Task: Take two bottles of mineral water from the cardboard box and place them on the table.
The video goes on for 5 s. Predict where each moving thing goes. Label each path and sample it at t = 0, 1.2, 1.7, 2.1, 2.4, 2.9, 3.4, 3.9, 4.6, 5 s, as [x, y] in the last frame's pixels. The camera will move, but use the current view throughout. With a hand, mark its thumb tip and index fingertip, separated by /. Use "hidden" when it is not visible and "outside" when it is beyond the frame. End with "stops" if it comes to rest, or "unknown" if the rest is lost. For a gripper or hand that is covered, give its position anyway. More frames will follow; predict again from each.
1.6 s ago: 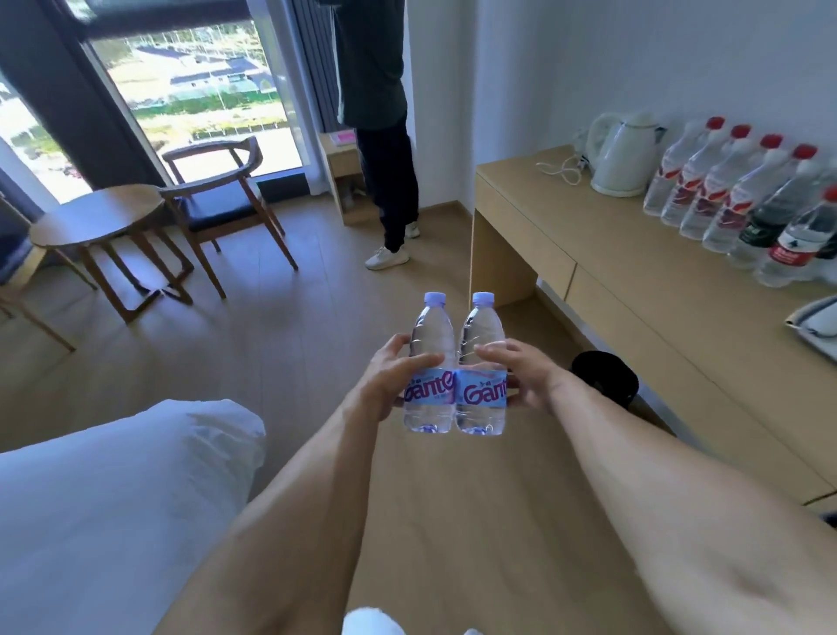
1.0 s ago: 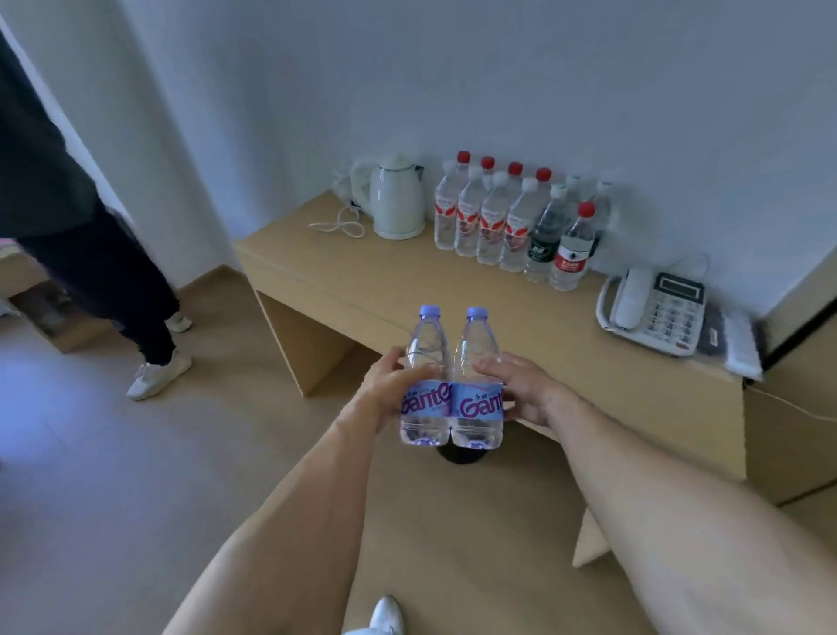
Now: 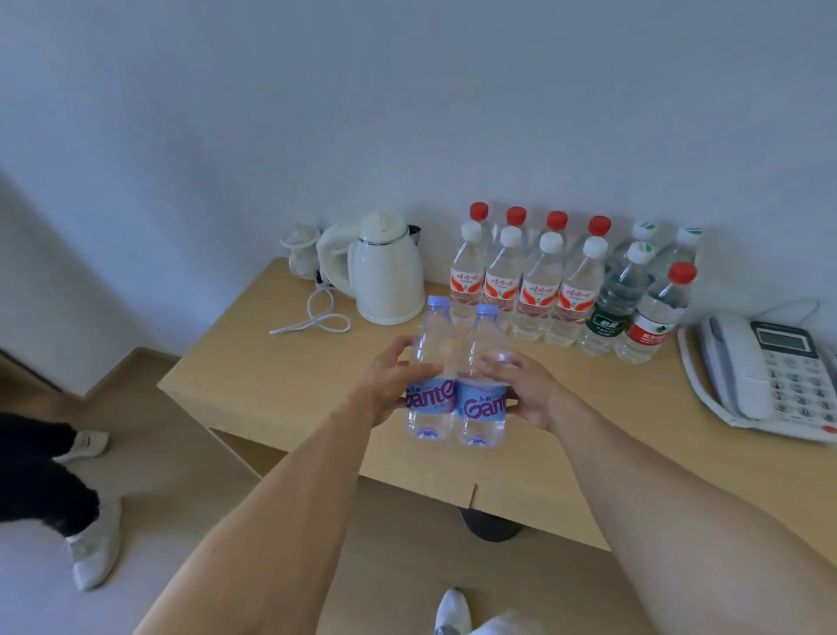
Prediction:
Ganten water bottle with blue cap: [433, 372] [439, 310] [442, 307] [448, 296] [450, 290] [451, 289] [449, 289] [442, 288] [442, 288] hidden
Ganten water bottle with blue cap: [483, 380] [495, 334] [492, 329] [495, 320] [496, 313] stops
left hand: [441, 371]/[431, 348] [451, 345]/[447, 307] [455, 328]/[454, 294] [460, 313]/[455, 287] [462, 306]/[455, 276] [462, 305]/[452, 279] [463, 307]/[452, 276] [442, 272]/[435, 249] [634, 285]/[636, 260] outside
right hand: [470, 368]/[479, 362] [486, 351]/[503, 311] [480, 327]/[496, 294] [490, 317]/[501, 289] [492, 312]/[503, 284] [490, 308]/[503, 281] [489, 310]/[506, 284] [534, 316]/[550, 286] [742, 380]/[779, 366] outside

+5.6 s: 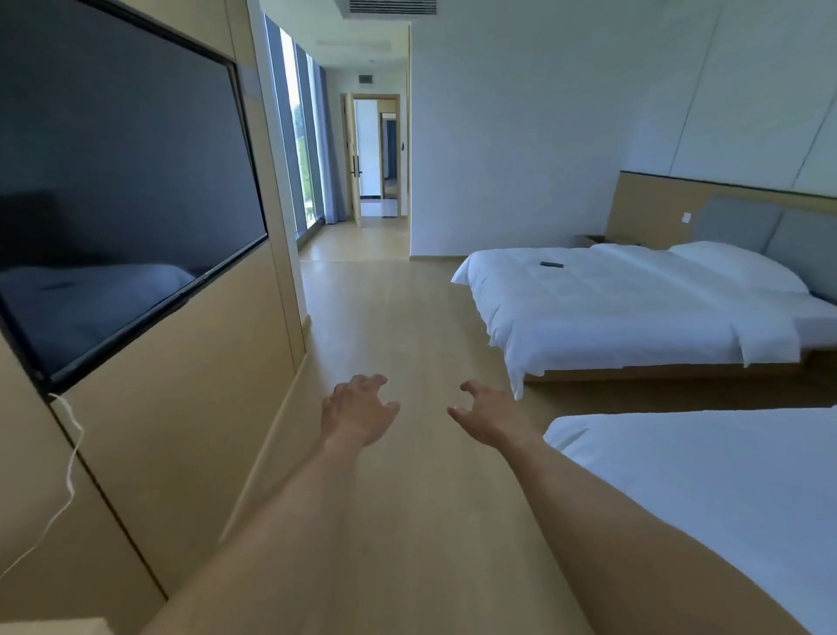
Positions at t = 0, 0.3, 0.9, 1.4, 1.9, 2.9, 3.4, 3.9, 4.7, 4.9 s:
left hand: [395, 399]/[384, 379] [381, 349]/[374, 335] [411, 306]/[406, 297] [437, 266]/[429, 260] [424, 249]/[419, 245] [419, 218]/[415, 217] [420, 215]/[416, 215] [411, 208]/[410, 208] [420, 201]/[419, 201] [423, 200]/[424, 200]
right hand: [450, 405]/[462, 386] [428, 352]/[440, 340] [435, 305]/[446, 300] [454, 268]/[461, 267] [442, 250]/[450, 250] [432, 222]/[437, 222] [431, 218]/[436, 218] [425, 209]/[431, 209] [433, 203]/[437, 203] [437, 201]/[441, 201]

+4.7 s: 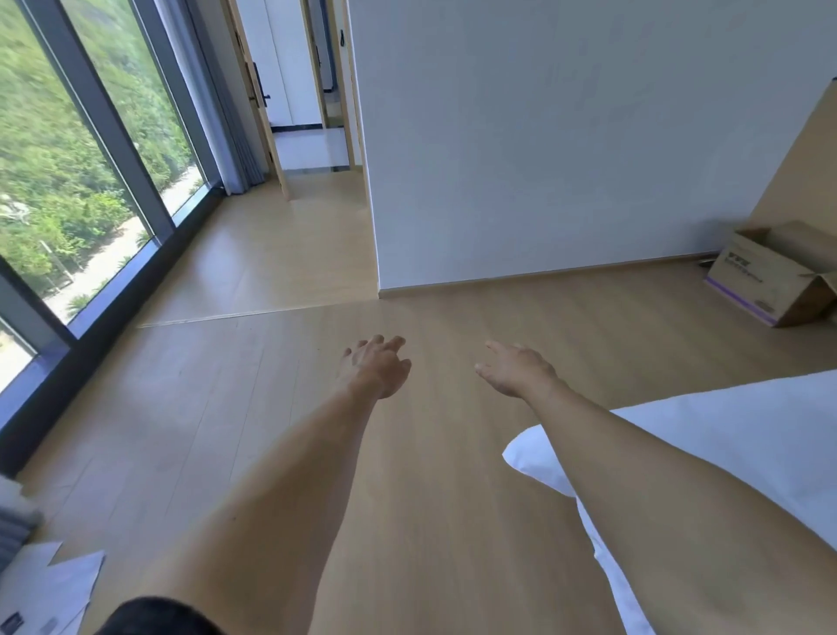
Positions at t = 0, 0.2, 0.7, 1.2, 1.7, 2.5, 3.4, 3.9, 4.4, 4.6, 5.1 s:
left hand: [404, 358]/[400, 337] [418, 321]/[416, 307] [478, 257]/[478, 252] [522, 219]/[523, 216] [572, 194]/[572, 190] [652, 181]/[656, 178] [717, 164]/[720, 165] [763, 158]/[765, 159] [805, 159]/[810, 160] [814, 163]/[820, 163] [815, 182]/[814, 183]
right hand: [476, 366]/[488, 345] [486, 332]/[497, 312] [520, 274]/[537, 264] [552, 238]/[571, 236] [601, 213]/[619, 214] [684, 189]/[703, 190] [737, 170]/[752, 173] [780, 166]/[794, 170] [822, 164]/outside [831, 167]/outside [835, 188]/outside

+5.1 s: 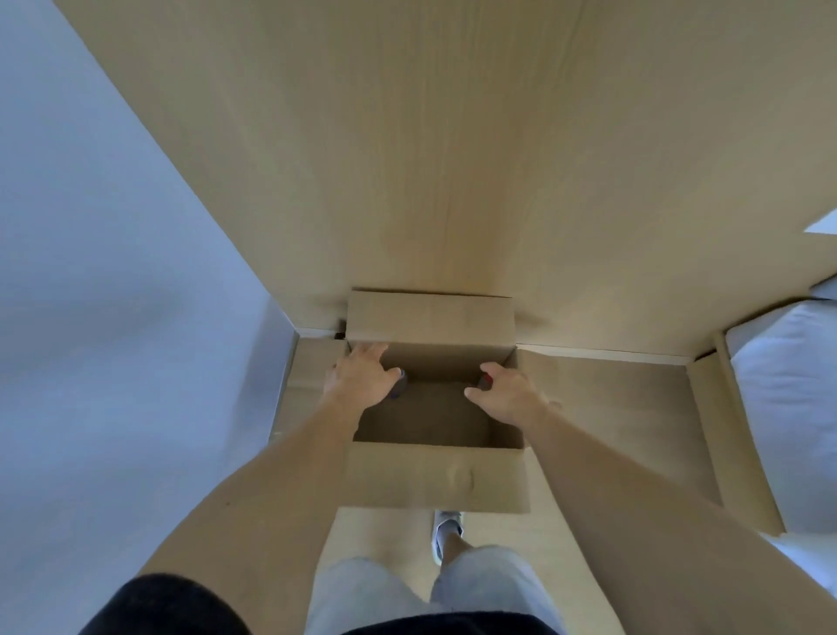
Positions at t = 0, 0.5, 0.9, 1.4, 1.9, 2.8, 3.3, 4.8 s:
Ganten water bottle with blue cap: [363, 379] [363, 379] [363, 379] [364, 382] [363, 382] [411, 399] [414, 404] [397, 344]
Ganten water bottle with blue cap: [399, 384] [399, 384] [399, 384] [399, 384] [400, 382] [435, 398] [437, 402] [436, 345]
left hand: [397, 368]/[384, 343] [395, 377]/[374, 358] [384, 389]/[363, 374] [378, 385]/[362, 393] [375, 379]/[363, 389] [418, 413]/[401, 396] [418, 419]/[410, 406] [410, 339]/[398, 336]
right hand: [466, 387]/[484, 364] [425, 382]/[438, 371] [415, 391]/[429, 381] [399, 395]/[410, 383] [396, 392]/[406, 379] [430, 414]/[441, 390] [433, 415]/[438, 398] [426, 337]/[421, 342]

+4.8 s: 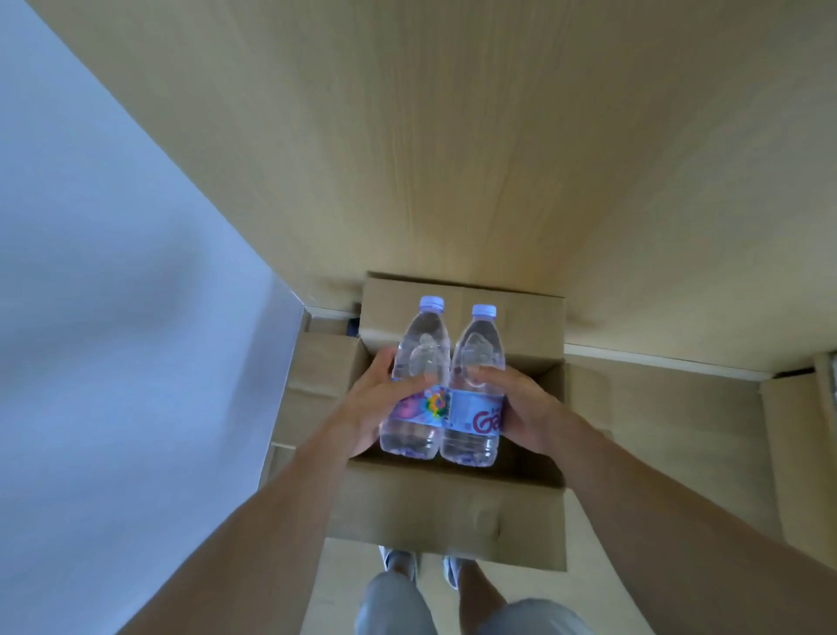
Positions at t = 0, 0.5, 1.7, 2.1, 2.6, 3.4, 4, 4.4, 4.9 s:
Ganten water bottle with blue cap: [418, 382] [414, 327] [599, 444] outside hidden hidden hidden hidden hidden
Ganten water bottle with blue cap: [475, 389] [500, 345] [741, 613] outside hidden hidden hidden hidden hidden
left hand: [437, 381]/[422, 362] [429, 322]/[421, 311] [628, 489]/[607, 409] outside unknown
right hand: [460, 377]/[452, 372] [484, 326]/[467, 321] [709, 521]/[700, 472] outside unknown

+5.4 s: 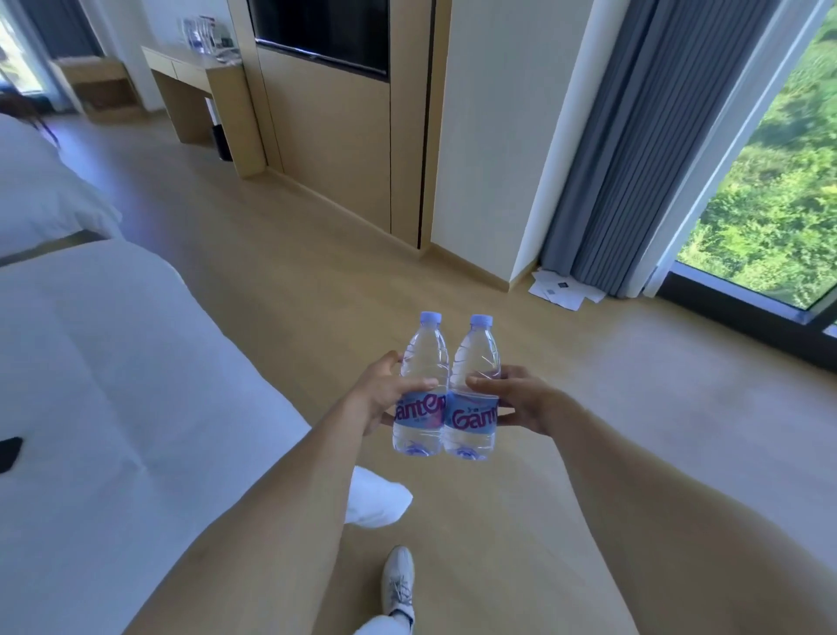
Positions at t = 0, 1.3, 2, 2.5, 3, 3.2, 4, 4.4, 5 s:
Ganten water bottle with blue cap: [421, 389] [341, 181] [283, 151] [238, 124] [212, 107] [203, 102] [151, 77] [146, 77] [136, 64]
Ganten water bottle with blue cap: [472, 391] [365, 178] [304, 154] [260, 130] [231, 110] [220, 104] [171, 80] [163, 79] [151, 67]
left hand: [437, 384]/[422, 366] [350, 175]/[335, 174] [290, 143]/[279, 146] [243, 115]/[235, 119] [217, 101]/[208, 103] [208, 96]/[198, 96] [154, 72]/[148, 72] [149, 73]/[142, 73] [138, 59]/[131, 60]
right hand: [463, 384]/[465, 382] [361, 172]/[358, 173] [300, 149]/[299, 153] [257, 125]/[255, 128] [228, 106]/[226, 110] [217, 99]/[217, 104] [166, 76]/[169, 80] [159, 75]/[161, 79] [147, 63]/[149, 67]

